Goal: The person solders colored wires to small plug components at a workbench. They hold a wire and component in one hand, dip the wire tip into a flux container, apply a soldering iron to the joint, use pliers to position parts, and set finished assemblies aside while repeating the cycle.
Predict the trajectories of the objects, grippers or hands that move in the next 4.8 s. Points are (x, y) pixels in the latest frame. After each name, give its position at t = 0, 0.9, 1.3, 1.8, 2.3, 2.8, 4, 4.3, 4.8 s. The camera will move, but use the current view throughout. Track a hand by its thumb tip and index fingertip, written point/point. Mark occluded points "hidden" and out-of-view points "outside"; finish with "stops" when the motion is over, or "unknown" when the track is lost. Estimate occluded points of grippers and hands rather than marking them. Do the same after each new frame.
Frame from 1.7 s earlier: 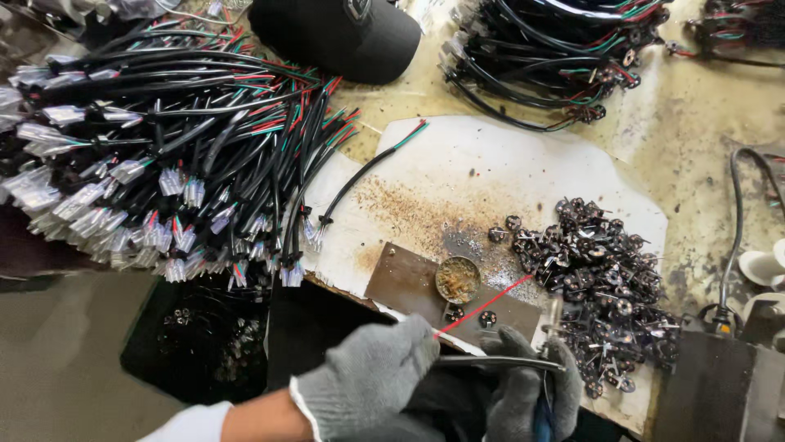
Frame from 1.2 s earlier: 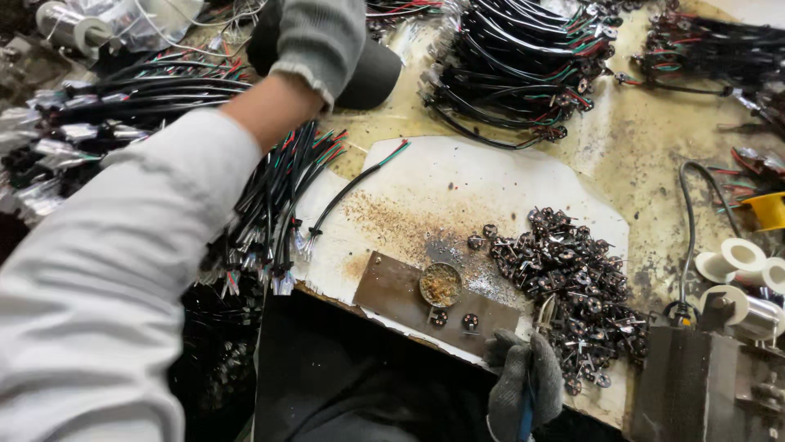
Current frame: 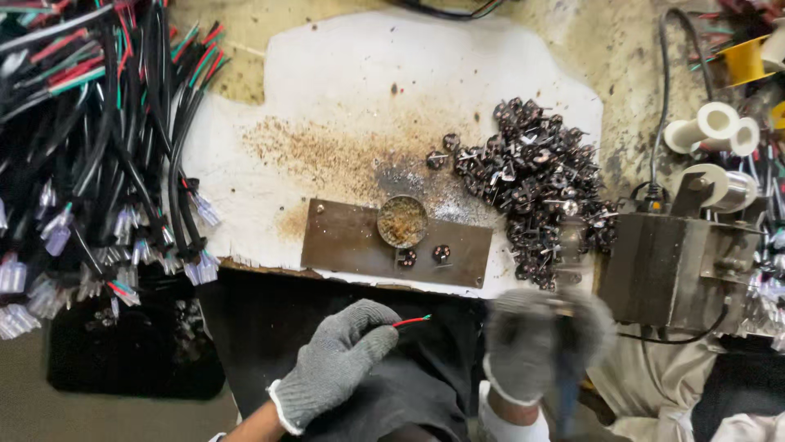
blue-handled soldering iron: (567, 325) (468, 315) (470, 320) (470, 320) (459, 326) (464, 313) (463, 350) (460, 345) (471, 337)
black cable with colored wires: (356, 338) (378, 327) (384, 346) (375, 334) (373, 310) (362, 264) (371, 290) stops
left hand: (393, 333)/(398, 323) (401, 318)/(404, 318) (397, 333)/(403, 343) (407, 329)/(406, 319) (402, 299)/(401, 289) (385, 246)/(379, 250) (391, 290)/(384, 283) stops
right hand: (501, 304)/(527, 290) (422, 322)/(452, 277) (420, 310)/(450, 273) (420, 321)/(458, 275) (427, 305)/(443, 289) (436, 282)/(448, 271) (439, 341)/(444, 320) (431, 344)/(437, 316) (445, 334)/(446, 314)

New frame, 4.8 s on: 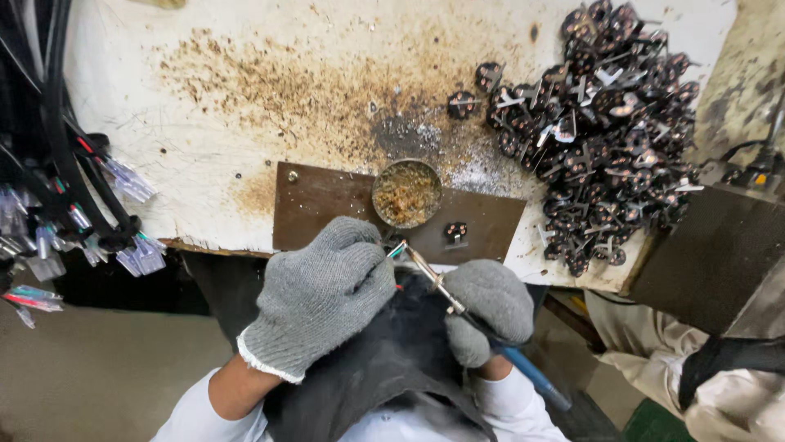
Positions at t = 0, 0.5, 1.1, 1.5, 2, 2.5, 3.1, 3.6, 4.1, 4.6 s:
blue-handled soldering iron: (478, 325) (462, 332) (475, 332) (494, 308) (622, 365) (509, 290) (421, 314) (584, 352) (440, 312) (440, 302)
black cable with colored wires: (362, 277) (360, 281) (363, 281) (364, 277) (365, 274) (365, 273) (294, 281) (367, 291) (352, 283) (345, 291)
small round black plug component: (396, 246) (396, 246) (396, 246) (396, 246) (395, 246) (395, 246) (324, 236) (398, 258) (392, 249) (374, 255)
left hand: (392, 271)/(381, 261) (390, 273)/(377, 266) (391, 272)/(379, 266) (391, 267)/(379, 261) (394, 263)/(377, 260) (394, 262)/(377, 261) (327, 250)/(316, 245) (394, 269)/(380, 269) (386, 258)/(366, 260) (344, 267)/(342, 249)
right hand: (448, 320)/(452, 292) (431, 318)/(440, 289) (439, 313)/(450, 291) (452, 294)/(452, 278) (573, 307)/(584, 277) (490, 243)/(499, 218) (409, 263)/(428, 251) (510, 268)/(525, 252) (412, 284)/(415, 268) (406, 306)/(422, 273)

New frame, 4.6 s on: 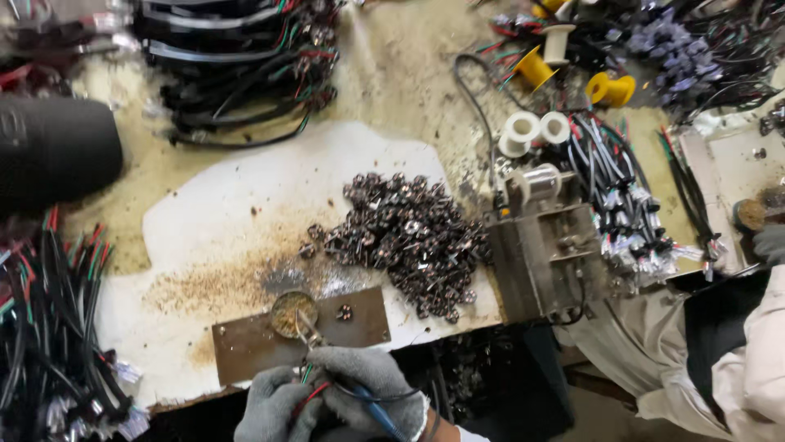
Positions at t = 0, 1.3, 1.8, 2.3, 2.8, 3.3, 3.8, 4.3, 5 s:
blue-handled soldering iron: (343, 381) (394, 373) (389, 365) (399, 347) (354, 384) (354, 379) (334, 384) (342, 378) (400, 379)
black cable with colored wires: (294, 411) (302, 427) (308, 416) (276, 372) (295, 410) (287, 369) (272, 390) (288, 394) (290, 395)
small round black plug component: (303, 371) hidden (328, 362) (304, 352) (329, 364) (329, 355) (310, 360) stops
left hand: (309, 402)/(302, 385) (318, 403)/(316, 389) (324, 390)/(317, 382) (295, 345)/(287, 350) (309, 382)/(302, 378) (302, 339)/(294, 350) (292, 363)/(295, 363) (306, 369)/(298, 369) (307, 369)/(297, 376)
right hand: (322, 395)/(316, 362) (360, 392)/(374, 341) (359, 389)/(373, 337) (370, 359)/(386, 317) (330, 382)/(342, 354) (328, 374)/(345, 349) (313, 373)/(317, 355) (319, 368)/(321, 352) (370, 379)/(372, 368)

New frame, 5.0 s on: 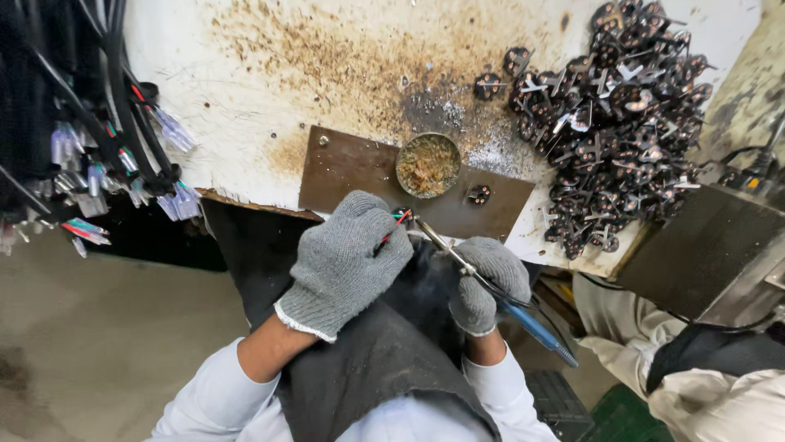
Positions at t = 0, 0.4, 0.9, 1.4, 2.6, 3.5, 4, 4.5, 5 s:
blue-handled soldering iron: (488, 285) (478, 293) (487, 286) (487, 290) (485, 276) (504, 251) (540, 171) (516, 261) (509, 268)
black cable with colored wires: (374, 250) (374, 247) (374, 247) (384, 246) (381, 241) (381, 242) (358, 229) (364, 243) (347, 243)
small round black plug component: (404, 216) (404, 213) (402, 213) (407, 214) (402, 209) (410, 210) (385, 197) (387, 212) (376, 208)
small round black plug component: (480, 194) (480, 194) (480, 194) (480, 194) (480, 194) (475, 199) (429, 208) stops
small round black plug component: hidden hidden hidden hidden hidden hidden (528, 132) (481, 216) (481, 216)
left hand: (402, 231)/(389, 233) (403, 235)/(394, 229) (400, 231)/(388, 232) (407, 234)/(388, 234) (407, 232)/(391, 231) (408, 230)/(396, 230) (381, 222)/(367, 224) (394, 232)/(380, 237) (377, 221)/(367, 221)
right hand: (456, 268)/(455, 252) (439, 273)/(441, 256) (452, 269)/(454, 251) (448, 277)/(444, 260) (455, 269)/(449, 256) (485, 215)/(506, 209) (525, 136)/(572, 108) (501, 215)/(534, 201) (472, 227)/(540, 215)

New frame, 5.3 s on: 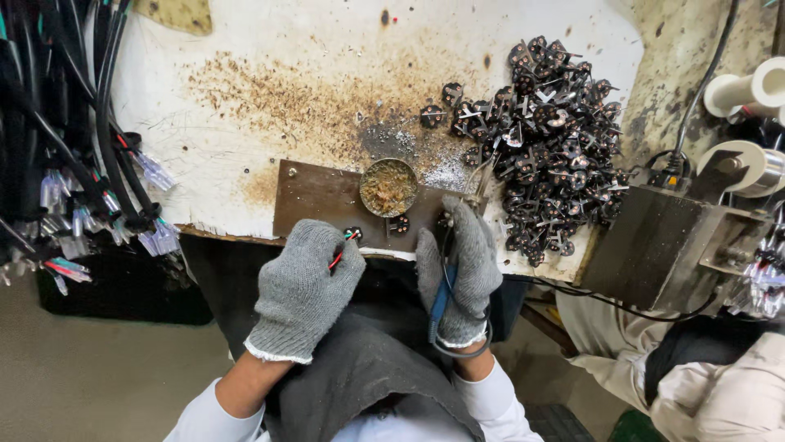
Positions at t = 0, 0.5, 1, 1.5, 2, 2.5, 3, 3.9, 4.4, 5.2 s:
blue-handled soldering iron: (451, 258) (418, 274) (418, 243) (417, 238) (502, 290) (447, 315) (471, 286) (456, 284) (457, 278) (476, 296)
black cable with colored wires: (330, 268) (334, 269) (275, 265) outside outside hidden hidden hidden hidden hidden
black cable with colored wires: (102, 123) (102, 123) (102, 123) (104, 108) (106, 96) (370, 313) (339, 288) (362, 310) (362, 311) (352, 291)
small round black plug component: (353, 235) (353, 236) (370, 203) outside outside hidden hidden hidden hidden hidden
small round black plug component: (444, 221) hidden hidden hidden (432, 210) stops
left hand: (352, 247)/(340, 246) (353, 247)/(338, 246) (277, 252)/(293, 232) outside (136, 127)/(98, 114) (379, 325)/(382, 296) (374, 283)/(377, 261) (385, 295)/(389, 299) (370, 301)/(387, 303) (385, 292)/(387, 294)
right hand: (432, 232)/(454, 209) (401, 252)/(415, 229) (415, 221)/(416, 204) (426, 199)/(421, 187) (476, 250)/(498, 245) (411, 302)/(437, 278) (439, 265)/(454, 252) (411, 296)/(440, 253) (406, 281)/(440, 240) (425, 310)/(461, 272)

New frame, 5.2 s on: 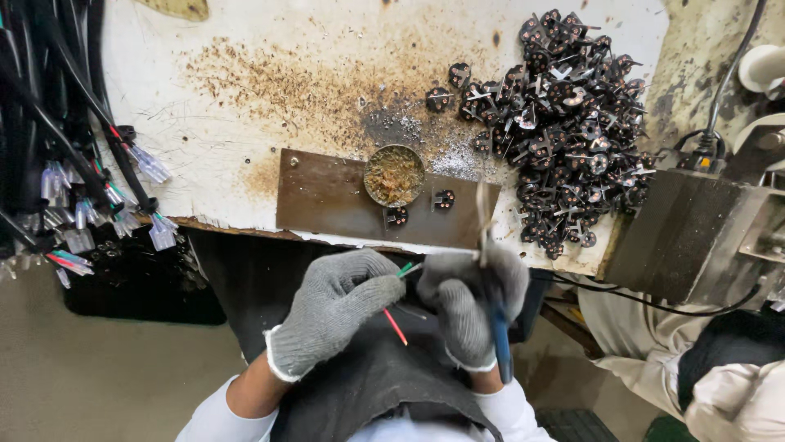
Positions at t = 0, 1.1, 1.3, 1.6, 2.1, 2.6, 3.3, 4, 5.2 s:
blue-handled soldering iron: (492, 289) (473, 286) (471, 284) (467, 279) (467, 278) (480, 278) (459, 289) (456, 277) (481, 290)
black cable with colored wires: (362, 285) (367, 293) (372, 293) (370, 293) (368, 305) (380, 302) (375, 294) (342, 217) (358, 256)
left hand: (395, 287)/(398, 289) (400, 293)/(404, 289) (403, 299)/(411, 296) (402, 298)/(398, 303) (404, 309)/(403, 296) (410, 306)/(412, 296) (399, 279)/(393, 266) (368, 205)/(358, 205) (387, 248)/(377, 236)
right hand: (438, 304)/(475, 264) (418, 317)/(472, 252) (413, 294)/(453, 254) (402, 294)/(413, 279) (415, 306)/(453, 252) (424, 308)/(460, 255) (421, 272)/(461, 255) (426, 248)/(437, 241) (445, 270)/(446, 263)

